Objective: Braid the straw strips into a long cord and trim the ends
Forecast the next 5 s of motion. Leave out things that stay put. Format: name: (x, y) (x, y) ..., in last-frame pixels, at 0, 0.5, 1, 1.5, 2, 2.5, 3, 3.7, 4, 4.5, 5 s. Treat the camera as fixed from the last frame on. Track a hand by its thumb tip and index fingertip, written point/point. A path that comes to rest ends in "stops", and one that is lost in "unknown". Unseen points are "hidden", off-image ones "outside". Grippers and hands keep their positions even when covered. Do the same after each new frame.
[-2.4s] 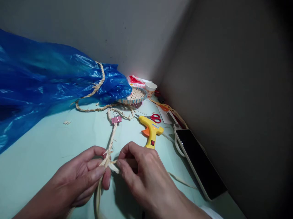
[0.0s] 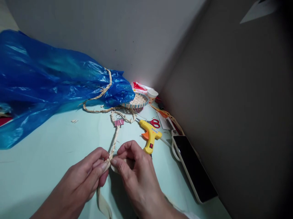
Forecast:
left hand: (112, 156)/(108, 170) (116, 161)/(109, 171) (116, 157)/(107, 168) (116, 158)/(109, 165) (114, 161)/(106, 172) (108, 171)/(107, 176) (106, 160)/(108, 160) (109, 156)/(108, 160) (109, 156)/(109, 161) unknown
right hand: (114, 158)/(117, 158) (115, 170)/(113, 163) (108, 171)/(112, 162) (106, 166)/(108, 164) (114, 159)/(111, 167) (115, 161)/(114, 166) (112, 161)/(113, 166) (111, 159)/(112, 167) (111, 160)/(112, 167) (115, 159)/(115, 167) (111, 158)/(110, 164)

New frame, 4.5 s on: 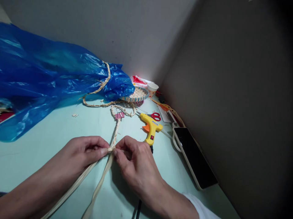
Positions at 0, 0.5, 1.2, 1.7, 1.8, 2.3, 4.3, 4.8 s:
right hand: (115, 150)/(116, 157) (112, 149)/(111, 155) (104, 149)/(112, 150) (104, 157)/(116, 150) (104, 158)/(116, 151) (107, 155)/(114, 152) (113, 158)/(117, 159) (107, 149)/(114, 156)

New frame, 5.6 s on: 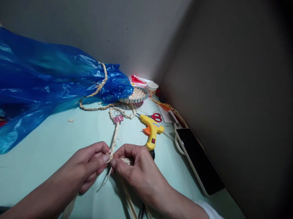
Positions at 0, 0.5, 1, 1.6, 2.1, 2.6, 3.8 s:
left hand: (117, 153)/(109, 160) (117, 156)/(104, 164) (114, 156)/(110, 169) (118, 160)/(109, 172) (121, 165)/(109, 175) (119, 158)/(110, 169) (114, 165)/(99, 173)
right hand: (111, 160)/(110, 168) (116, 164)/(116, 170) (117, 165)/(114, 169) (120, 166)/(116, 173) (117, 167)/(115, 172) (90, 201)/(98, 181) (108, 164)/(111, 175)

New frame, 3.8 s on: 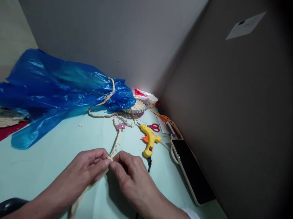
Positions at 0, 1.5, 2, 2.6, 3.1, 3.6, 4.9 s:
right hand: (111, 164)/(113, 175) (112, 160)/(101, 168) (114, 162)/(112, 175) (117, 163)/(105, 176) (118, 179)/(115, 175) (95, 194)/(100, 189) (109, 164)/(106, 176)

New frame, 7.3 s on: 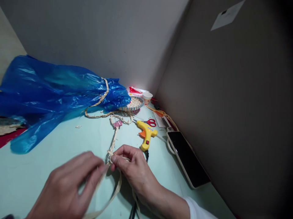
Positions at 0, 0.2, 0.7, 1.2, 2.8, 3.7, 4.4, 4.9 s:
right hand: (110, 157)/(113, 164) (108, 154)/(114, 163) (113, 158)/(111, 165) (115, 158)/(111, 164) (106, 168)/(110, 168) (108, 158)/(106, 158) (103, 166)/(102, 172) (108, 164)/(100, 181)

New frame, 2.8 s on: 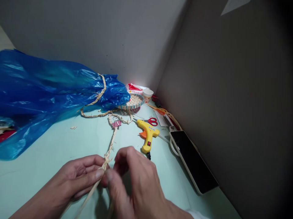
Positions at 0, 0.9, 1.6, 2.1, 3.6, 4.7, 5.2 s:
braided straw cord with loose strips: (110, 147) (113, 142) (109, 147) (110, 148) stops
left hand: (112, 171)/(107, 170) (109, 169)/(106, 180) (106, 168)/(108, 172) (102, 167)/(101, 157) (107, 173)/(97, 198) (111, 167)/(108, 174) (113, 171)/(101, 185)
right hand: (102, 177)/(107, 176) (105, 164)/(102, 165) (99, 174)/(98, 181) (105, 171)/(95, 193) (108, 167)/(108, 175) (107, 169)/(107, 175) (109, 174)/(107, 178)

